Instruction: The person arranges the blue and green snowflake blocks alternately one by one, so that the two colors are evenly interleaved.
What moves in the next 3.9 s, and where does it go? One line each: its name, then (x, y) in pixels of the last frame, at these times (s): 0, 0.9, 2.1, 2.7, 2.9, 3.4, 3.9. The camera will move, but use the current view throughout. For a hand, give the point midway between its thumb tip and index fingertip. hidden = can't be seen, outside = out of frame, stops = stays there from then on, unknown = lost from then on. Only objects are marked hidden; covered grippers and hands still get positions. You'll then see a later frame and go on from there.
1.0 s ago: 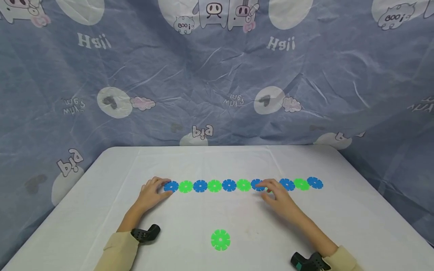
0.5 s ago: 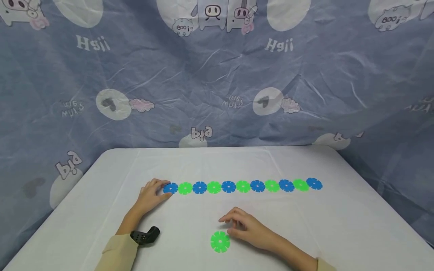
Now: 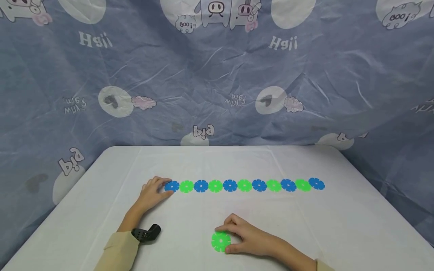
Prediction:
green snowflake block: (221, 241) (229, 240) (278, 190) (316, 178) (325, 179) (335, 181) hidden
right hand: (224, 241) (231, 240) (281, 185) (325, 174) (334, 176) (345, 182) unknown

